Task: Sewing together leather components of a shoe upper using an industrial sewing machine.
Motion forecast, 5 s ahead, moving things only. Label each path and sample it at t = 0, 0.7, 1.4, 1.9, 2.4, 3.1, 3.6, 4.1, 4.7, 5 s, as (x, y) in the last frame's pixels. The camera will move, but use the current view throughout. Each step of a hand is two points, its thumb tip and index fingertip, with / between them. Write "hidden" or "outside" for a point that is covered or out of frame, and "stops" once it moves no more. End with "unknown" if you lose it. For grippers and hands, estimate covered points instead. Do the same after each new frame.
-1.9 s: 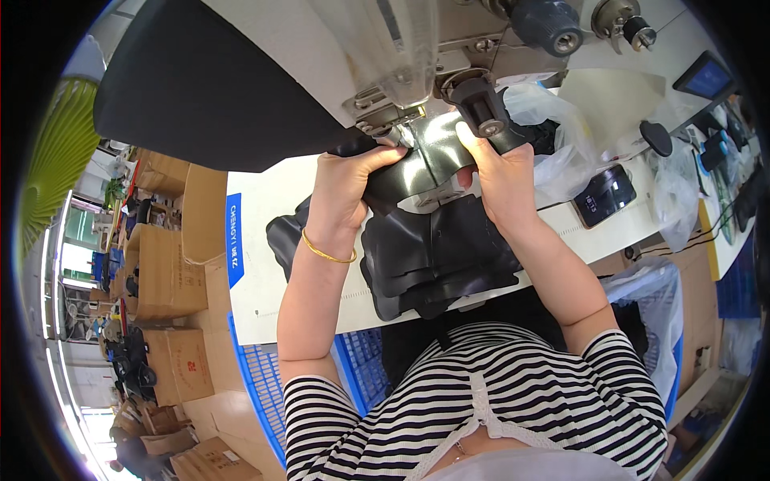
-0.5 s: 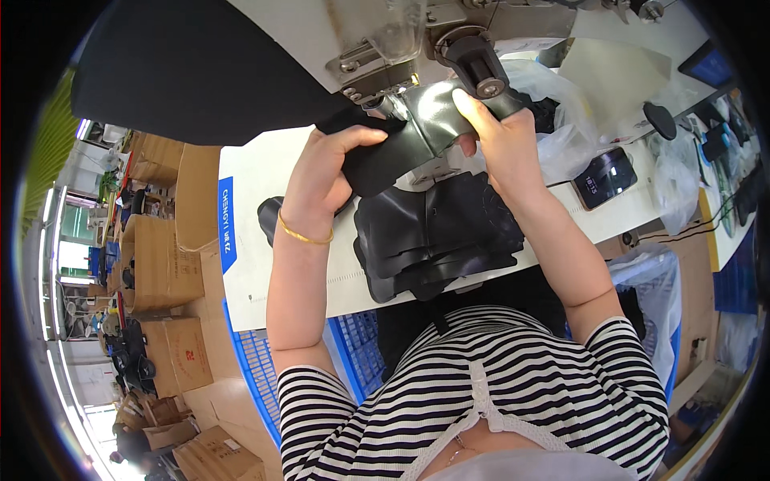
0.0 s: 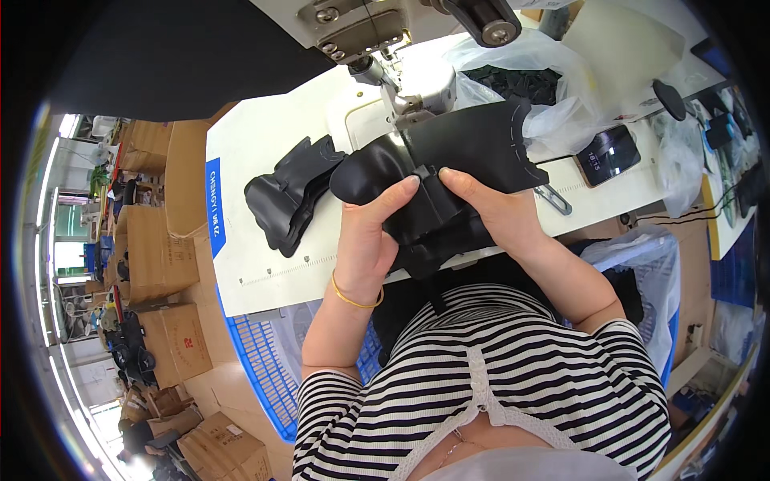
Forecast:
black leather shoe upper: (423, 166) (428, 170) (426, 169) (402, 108) (406, 100) (406, 92) (407, 97) (298, 162) (290, 189) (290, 189)
left hand: (414, 184)/(403, 156) (421, 184)/(409, 162) (417, 184)/(399, 156) (384, 105)/(377, 88) (383, 87)/(377, 80) (375, 88)/(373, 78) (326, 85)/(343, 80) (262, 167)/(262, 161) (334, 186)/(367, 209) (390, 211)/(395, 202)
right hand: (450, 177)/(448, 150) (447, 186)/(446, 156) (445, 186)/(444, 157) (460, 90)/(451, 87) (459, 73)/(446, 68) (458, 76)/(447, 72) (469, 79)/(458, 72) (425, 195)/(424, 148) (438, 194)/(434, 183) (501, 120)/(504, 111)

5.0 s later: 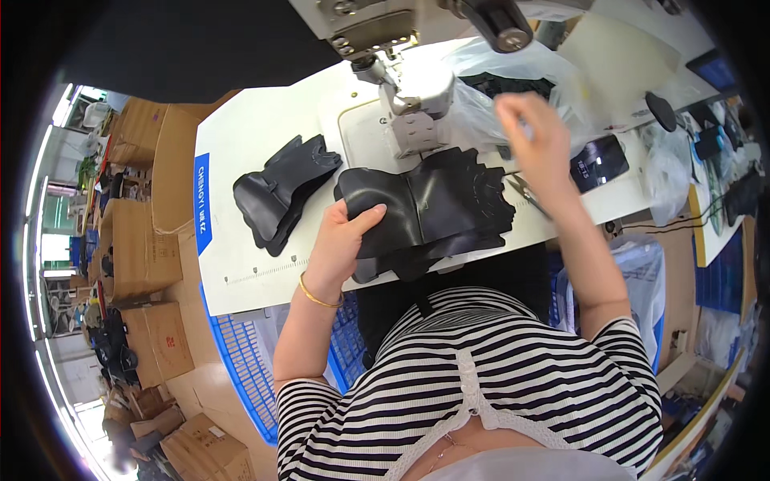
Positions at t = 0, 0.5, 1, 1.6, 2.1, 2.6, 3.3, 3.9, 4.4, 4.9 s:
black leather shoe upper: (415, 204) (421, 205) (416, 205) (415, 209) (417, 206) (448, 217) (444, 218) (444, 218) (443, 216) (422, 180)
small black leather tab: hidden hidden (423, 216) (422, 217) (429, 207) (445, 227) (440, 225) (442, 223) (445, 224) hidden
left hand: (383, 209)/(388, 200) (388, 199)/(391, 197) (397, 209)/(398, 205) (390, 203)/(395, 203) (407, 209)/(402, 204) (435, 225)/(424, 200) (417, 209)/(409, 192) (432, 218)/(417, 197) (437, 227)/(421, 191) (409, 179)/(397, 154)
right hand: (498, 124)/(501, 115) (520, 81)/(524, 82) (434, 203)/(433, 202) (436, 202)/(432, 205) (441, 205)/(442, 209) (470, 222)/(461, 202) (458, 227)/(459, 204) (458, 225)/(457, 204) (456, 225)/(455, 206) (482, 162)/(473, 156)

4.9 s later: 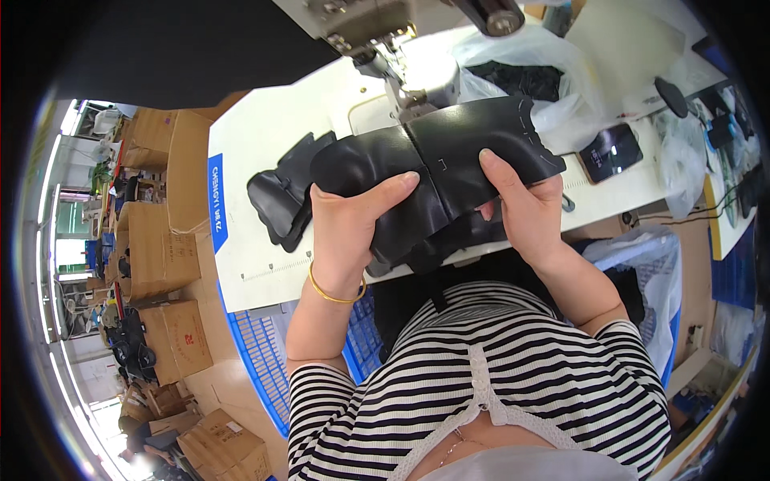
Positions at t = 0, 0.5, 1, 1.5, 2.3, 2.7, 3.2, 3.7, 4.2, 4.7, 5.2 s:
black leather shoe upper: (428, 176) (419, 96) (417, 94) (415, 92) (414, 95) (426, 159) (433, 163) (434, 167) (434, 168) (433, 169) (421, 155)
small black leather tab: hidden hidden hidden hidden hidden (409, 171) (432, 177) (433, 178) (431, 181) (431, 182) (419, 164)
left hand: (413, 176)/(401, 152) (390, 89)/(386, 79) (387, 88)/(386, 77) (384, 84)/(384, 80) (365, 94)/(372, 81) (398, 176)/(397, 149) (421, 181)/(405, 152) (423, 181)/(406, 154) (425, 185)/(406, 156) (416, 186)/(399, 158) (409, 166)/(394, 136)
right hand: (486, 155)/(478, 150) (466, 63)/(456, 87) (460, 64)/(460, 78) (464, 59)/(451, 70) (460, 59)/(450, 72) (450, 160)/(451, 143) (450, 174)/(451, 157) (448, 182)/(448, 154) (449, 182)/(450, 157) (448, 185)/(448, 159) (473, 147)/(464, 141)

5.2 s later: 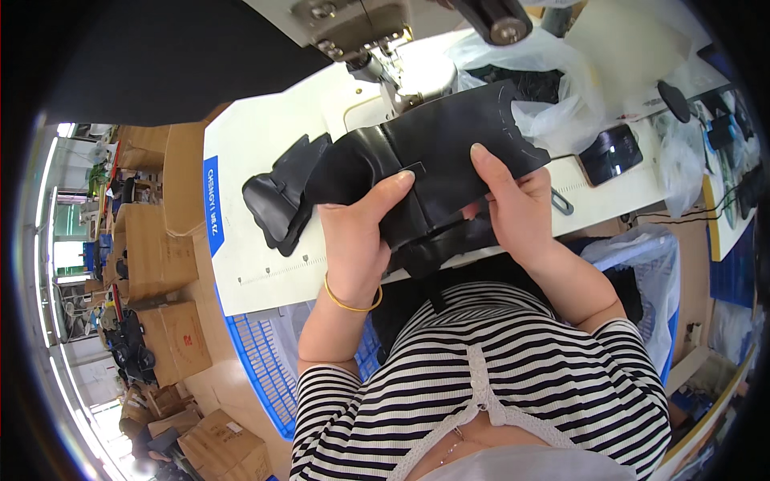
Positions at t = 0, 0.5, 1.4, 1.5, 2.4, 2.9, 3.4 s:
black leather shoe upper: (417, 162) (406, 99) (402, 92) (403, 92) (298, 153) (292, 189) (292, 189)
small black leather tab: (415, 172) hidden hidden hidden (300, 150) hidden hidden
left hand: (405, 174)/(390, 144) (382, 92)/(376, 83) (369, 87)/(370, 76) (369, 87)/(371, 76) (276, 160)/(272, 154) (157, 365)/(135, 350) unknown
right hand: (470, 155)/(461, 147) (462, 76)/(454, 78) (456, 74)/(446, 79) (456, 73)/(446, 79) (459, 138)/(455, 99) (448, 224)/(438, 213) (496, 263)/(493, 255)

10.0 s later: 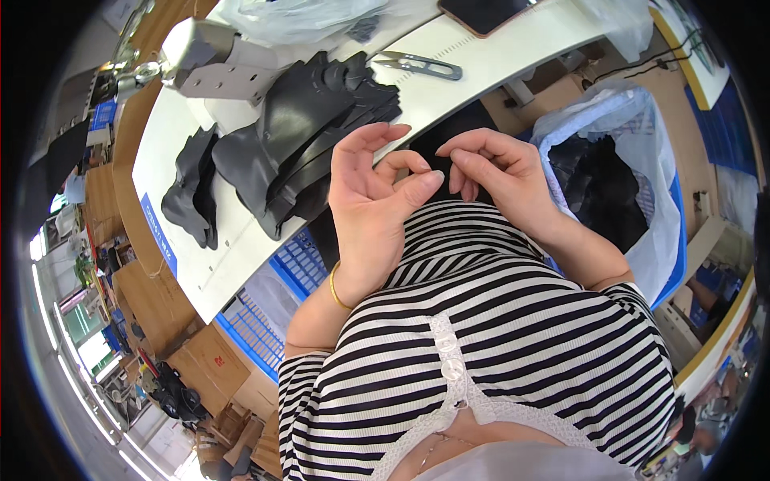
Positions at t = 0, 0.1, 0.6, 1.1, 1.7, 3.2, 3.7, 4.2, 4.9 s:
small black leather tab: hidden hidden hidden hidden hidden hidden hidden (272, 110) (271, 135)
left hand: (434, 180)/(388, 127) (452, 173)/(411, 122) (492, 177)/(493, 162) unknown
right hand: (460, 155)/(442, 152) (477, 147)/(459, 146) (517, 175)/(517, 155) (482, 196)/(482, 180) (466, 199)/(464, 184) outside outside (276, 94)/(276, 100) (274, 131)/(285, 134)

